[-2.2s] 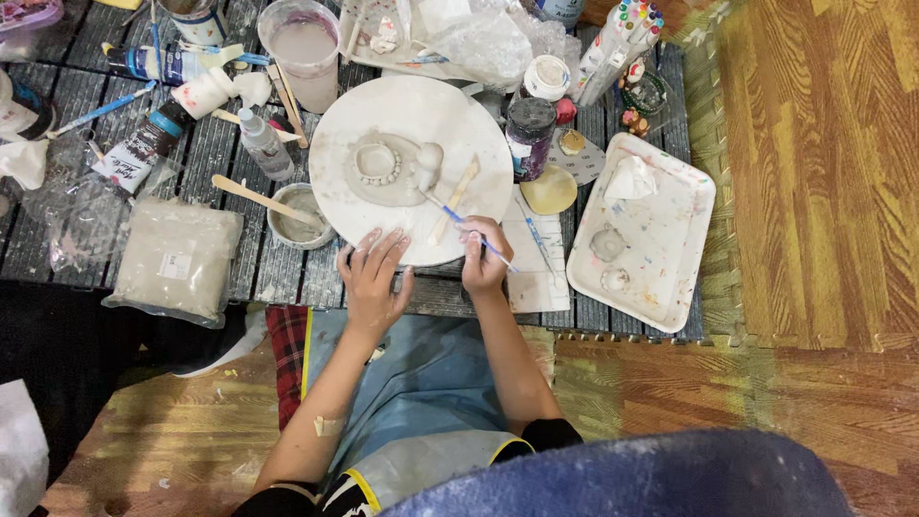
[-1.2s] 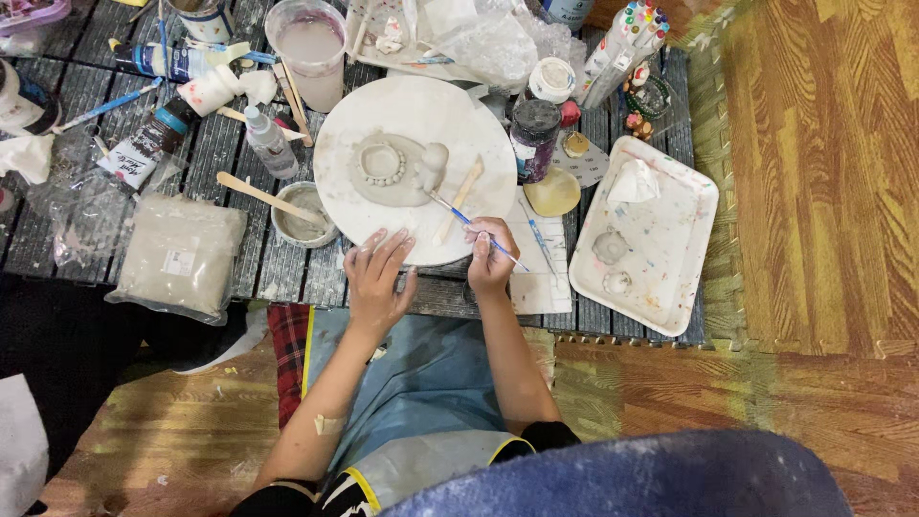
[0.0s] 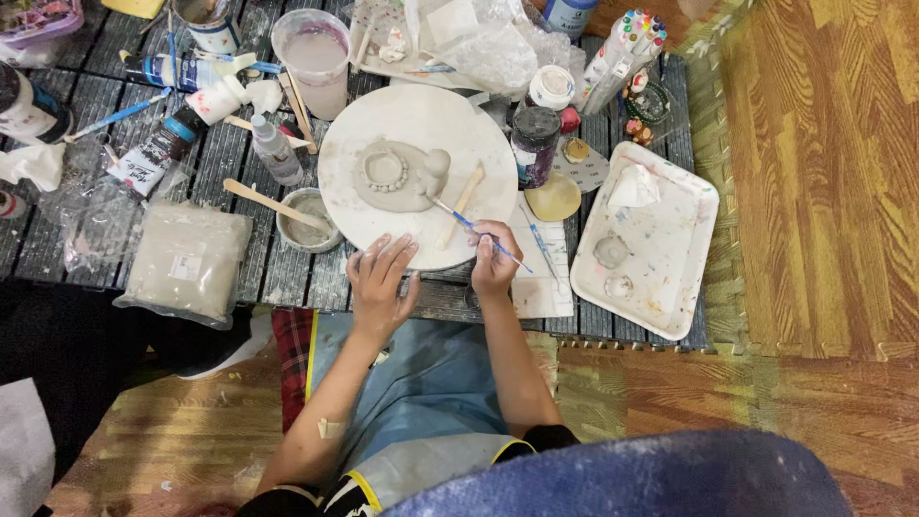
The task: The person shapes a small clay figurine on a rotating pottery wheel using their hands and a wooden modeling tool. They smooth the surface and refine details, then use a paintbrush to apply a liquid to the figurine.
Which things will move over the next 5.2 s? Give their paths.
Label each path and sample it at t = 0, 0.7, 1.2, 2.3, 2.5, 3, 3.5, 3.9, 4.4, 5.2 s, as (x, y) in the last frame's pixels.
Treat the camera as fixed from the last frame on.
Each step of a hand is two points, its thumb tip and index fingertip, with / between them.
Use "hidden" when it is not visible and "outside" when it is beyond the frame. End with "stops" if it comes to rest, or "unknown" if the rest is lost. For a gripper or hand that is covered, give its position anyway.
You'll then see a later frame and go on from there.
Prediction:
blue-handled paintbrush: (478, 231) (482, 228) (479, 228) (475, 229) (474, 229) (474, 229) (473, 230) (473, 230) (564, 208) (545, 216)
right hand: (483, 234)/(476, 227) (487, 229)/(479, 222) (487, 233)/(477, 227) (482, 234)/(477, 229) (484, 235)/(477, 230) (484, 235)/(477, 230) (483, 236)/(476, 230) (482, 236)/(476, 230) (598, 205)/(577, 211) (545, 198)/(546, 196)

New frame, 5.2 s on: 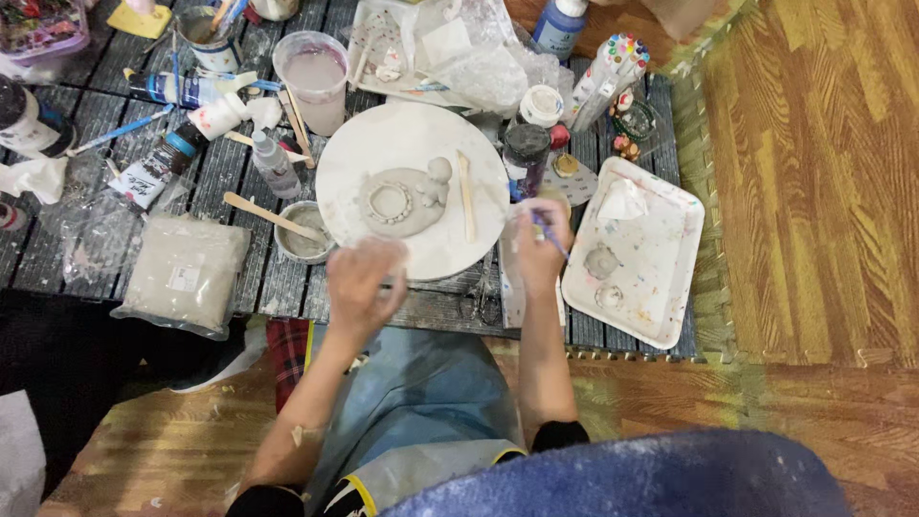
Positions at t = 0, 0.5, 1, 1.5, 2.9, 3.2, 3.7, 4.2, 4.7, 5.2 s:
blue-handled paintbrush: (540, 223) (534, 201) (499, 196) (494, 194) (489, 195) (487, 200) stops
left hand: (401, 271)/(400, 247) (389, 264)/(381, 239) (392, 271)/(392, 251) (390, 270)/(390, 253) (384, 272)/(388, 256) stops
right hand: (540, 205)/(541, 204) (526, 211)/(528, 200) (494, 197)/(500, 192) (491, 201)/(499, 193) (487, 203)/(492, 197) (484, 207)/(489, 199) stops

